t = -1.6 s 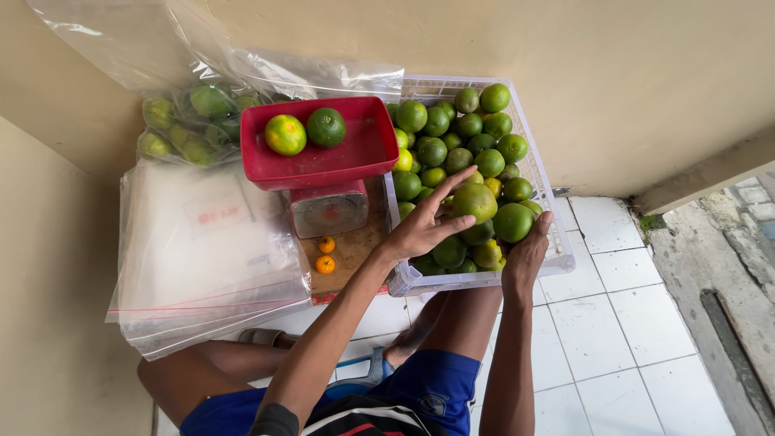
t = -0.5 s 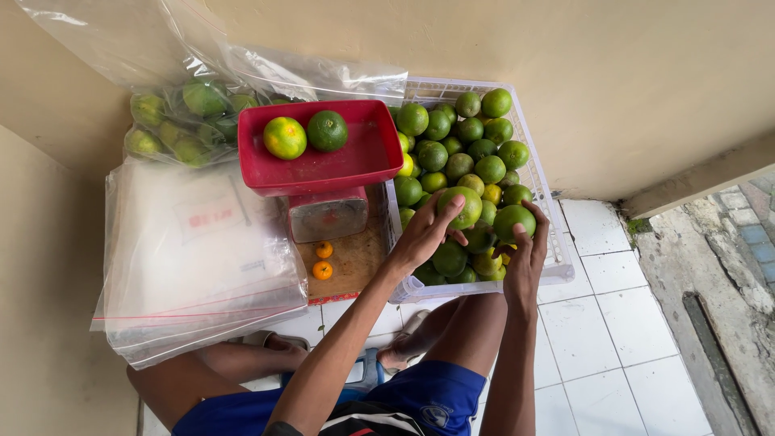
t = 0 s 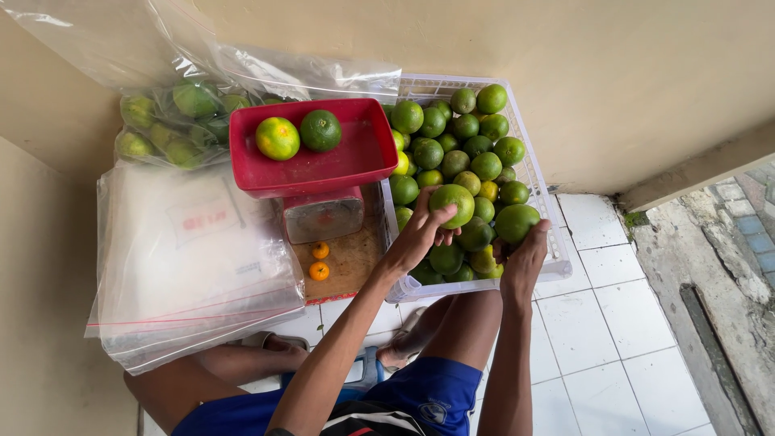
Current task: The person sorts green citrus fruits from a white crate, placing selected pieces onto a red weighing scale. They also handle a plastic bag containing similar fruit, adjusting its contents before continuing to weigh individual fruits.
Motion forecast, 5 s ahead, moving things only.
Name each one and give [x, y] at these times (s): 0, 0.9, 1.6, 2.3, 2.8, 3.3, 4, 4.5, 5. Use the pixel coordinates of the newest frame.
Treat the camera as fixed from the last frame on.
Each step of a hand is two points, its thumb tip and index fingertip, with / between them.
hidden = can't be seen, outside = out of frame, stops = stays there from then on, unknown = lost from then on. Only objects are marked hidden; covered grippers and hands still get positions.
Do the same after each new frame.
large green citrus: [517, 224] [503, 221] [507, 223] [501, 218] [506, 220] [521, 228] [506, 220] [510, 232] [508, 234]
left hand: [452, 204]/[453, 193] [470, 230]/[448, 185] [456, 210]/[451, 200] [465, 236]/[455, 191] [464, 240]/[442, 197] [460, 230]/[451, 181] [461, 237]/[456, 186] [437, 204]/[448, 208] [454, 213]/[447, 195]
right hand: [549, 222]/[507, 225] [480, 234]/[526, 210] [519, 225]/[530, 205] [487, 226]/[529, 215] [492, 228]/[535, 218] [546, 239]/[550, 211] [494, 225]/[532, 215] [547, 229]/[516, 209] [536, 225]/[519, 221]

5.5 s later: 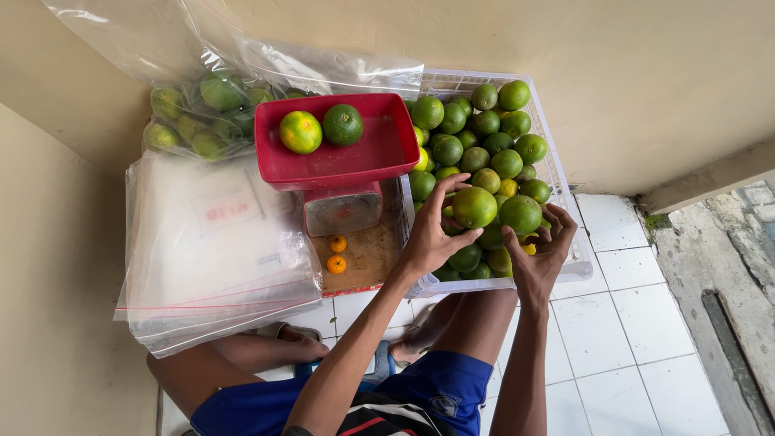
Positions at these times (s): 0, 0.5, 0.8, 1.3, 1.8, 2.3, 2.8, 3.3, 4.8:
large light green citrus: [473, 207] [478, 209] [478, 223] [475, 229] [394, 230] [190, 186] [206, 183] [341, 199] [441, 243]
large green citrus: [521, 216] [531, 224] [544, 227] [540, 174] [487, 110] [386, 112] stops
left hand: [481, 230]/[467, 172] [491, 233]/[466, 185] [485, 246]/[487, 201] [479, 251]/[484, 207] [407, 263]/[376, 208] [216, 208]/[139, 169] [231, 207]/[158, 164] [358, 236]/[314, 171] [496, 267]/[514, 241]
right hand: [503, 226]/[551, 207] [543, 233]/[551, 205] [573, 226]/[561, 210] [518, 182]/[564, 157] [473, 134]/[507, 75] [391, 139]/[373, 74] [396, 139]/[373, 74] [455, 155]/[461, 95] [525, 259]/[546, 235]

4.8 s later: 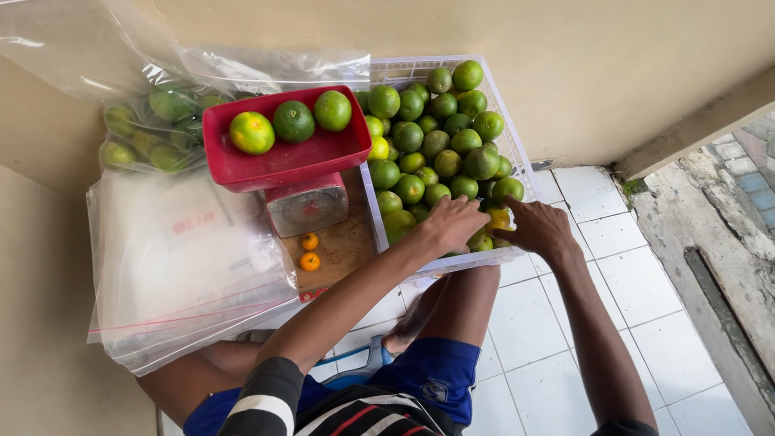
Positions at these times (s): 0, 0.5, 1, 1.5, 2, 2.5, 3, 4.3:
yellow-green citrus: hidden [478, 208] [420, 183] [431, 192] [423, 187] [418, 185] [428, 183] [425, 188]
yellow citrus: [498, 218] [501, 218] [469, 190] [471, 192] [468, 189] [474, 190] [462, 184] [464, 185]
left hand: [464, 247]/[479, 221] [483, 225]/[475, 196] [412, 178]/[432, 185] [444, 209]/[427, 167] [440, 199]/[423, 160] [420, 187]/[419, 164] [438, 199]/[423, 156] [421, 188]/[421, 169]
right hand: [489, 236]/[508, 211] [483, 234]/[498, 205] [501, 179]/[460, 194] [480, 190]/[483, 187] [451, 195]/[485, 178] [492, 187]/[475, 188] [459, 190]/[482, 166] [460, 200]/[487, 173]

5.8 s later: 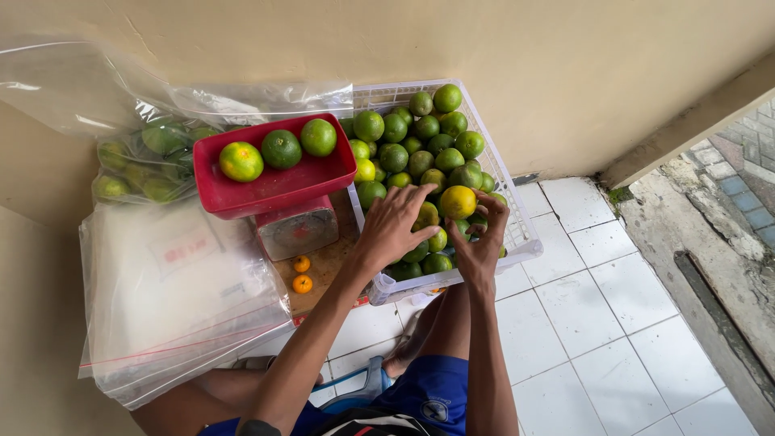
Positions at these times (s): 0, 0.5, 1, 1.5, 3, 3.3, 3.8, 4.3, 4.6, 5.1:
yellow citrus: [458, 202] [419, 193] [223, 173] [240, 186] hidden [241, 192] stops
left hand: [437, 228]/[433, 184] [427, 216]/[417, 170] [250, 195]/[220, 158] [260, 195]/[228, 173] [302, 170]/[281, 159] [387, 193]/[375, 186] [419, 189]/[426, 173] [411, 171]/[430, 148] [413, 169]/[432, 153] [426, 186]/[422, 152]
right hand: [448, 218]/[481, 197] [422, 228]/[442, 197] [408, 238]/[410, 213] [408, 236]/[412, 212] [408, 236]/[415, 211] [421, 223]/[436, 223] [471, 190]/[480, 172] [451, 153]/[456, 141] [435, 149]/[453, 136] [440, 139]/[452, 138]

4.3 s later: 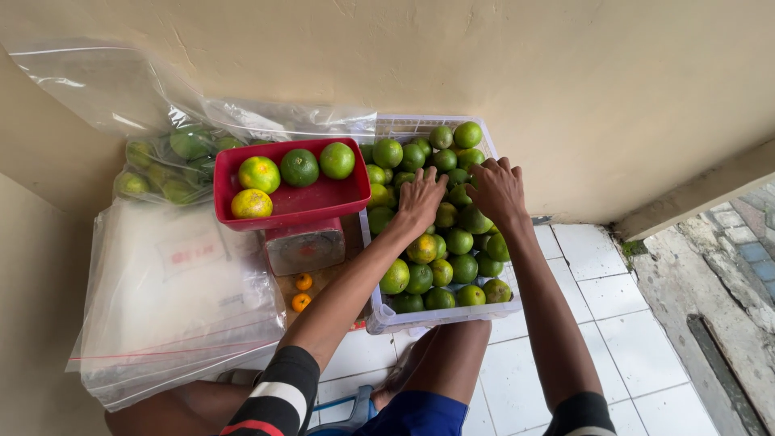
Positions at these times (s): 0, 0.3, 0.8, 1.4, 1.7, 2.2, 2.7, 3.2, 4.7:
mottled pale green citrus: [443, 214] [443, 214] [437, 201] [432, 221] [430, 220] [434, 238] [436, 239] [433, 238] [426, 230]
dark green citrus: hidden hidden hidden [464, 169] [474, 162] [496, 258] [487, 254] [485, 239] [475, 242]
left hand: [423, 201]/[444, 180] [425, 199]/[445, 185] [436, 218]/[435, 184] [437, 229]/[420, 201] [438, 234]/[423, 197] [431, 241]/[434, 222] [438, 251]/[432, 221] [439, 261]/[428, 216] [432, 252]/[420, 209]
right hand: [464, 187]/[471, 177] [449, 181]/[468, 171] [455, 173]/[468, 173] [446, 173]/[475, 168] [467, 170]/[485, 162] [528, 256]/[476, 243] [523, 253]/[468, 243] [472, 245]/[508, 234] [456, 252]/[497, 236]

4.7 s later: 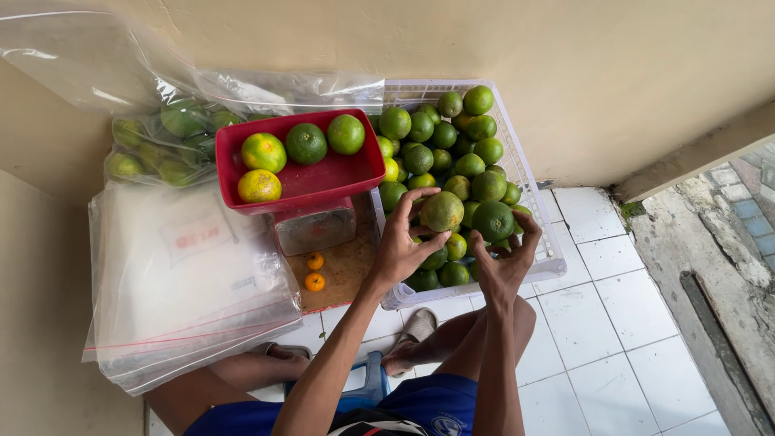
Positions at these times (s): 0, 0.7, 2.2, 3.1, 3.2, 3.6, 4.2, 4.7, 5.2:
dark green citrus: [493, 220] [506, 223] [491, 230] [491, 226] [488, 228] [494, 232] [488, 220] [471, 228] [474, 230]
left hand: [449, 234]/[437, 189] [432, 217]/[433, 194] [436, 220]/[437, 212] [420, 206]/[437, 200] [419, 207]/[437, 205] [412, 203]/[430, 194] [426, 208]/[430, 186] [432, 213]/[431, 188] [455, 235]/[441, 197]
right hand: [473, 232]/[516, 214] [517, 230]/[528, 205] [517, 226]/[503, 211] [508, 225]/[498, 211] [513, 225]/[488, 216] [529, 233]/[490, 223] [471, 229]/[510, 205] [459, 248]/[483, 218] [461, 241]/[483, 218]

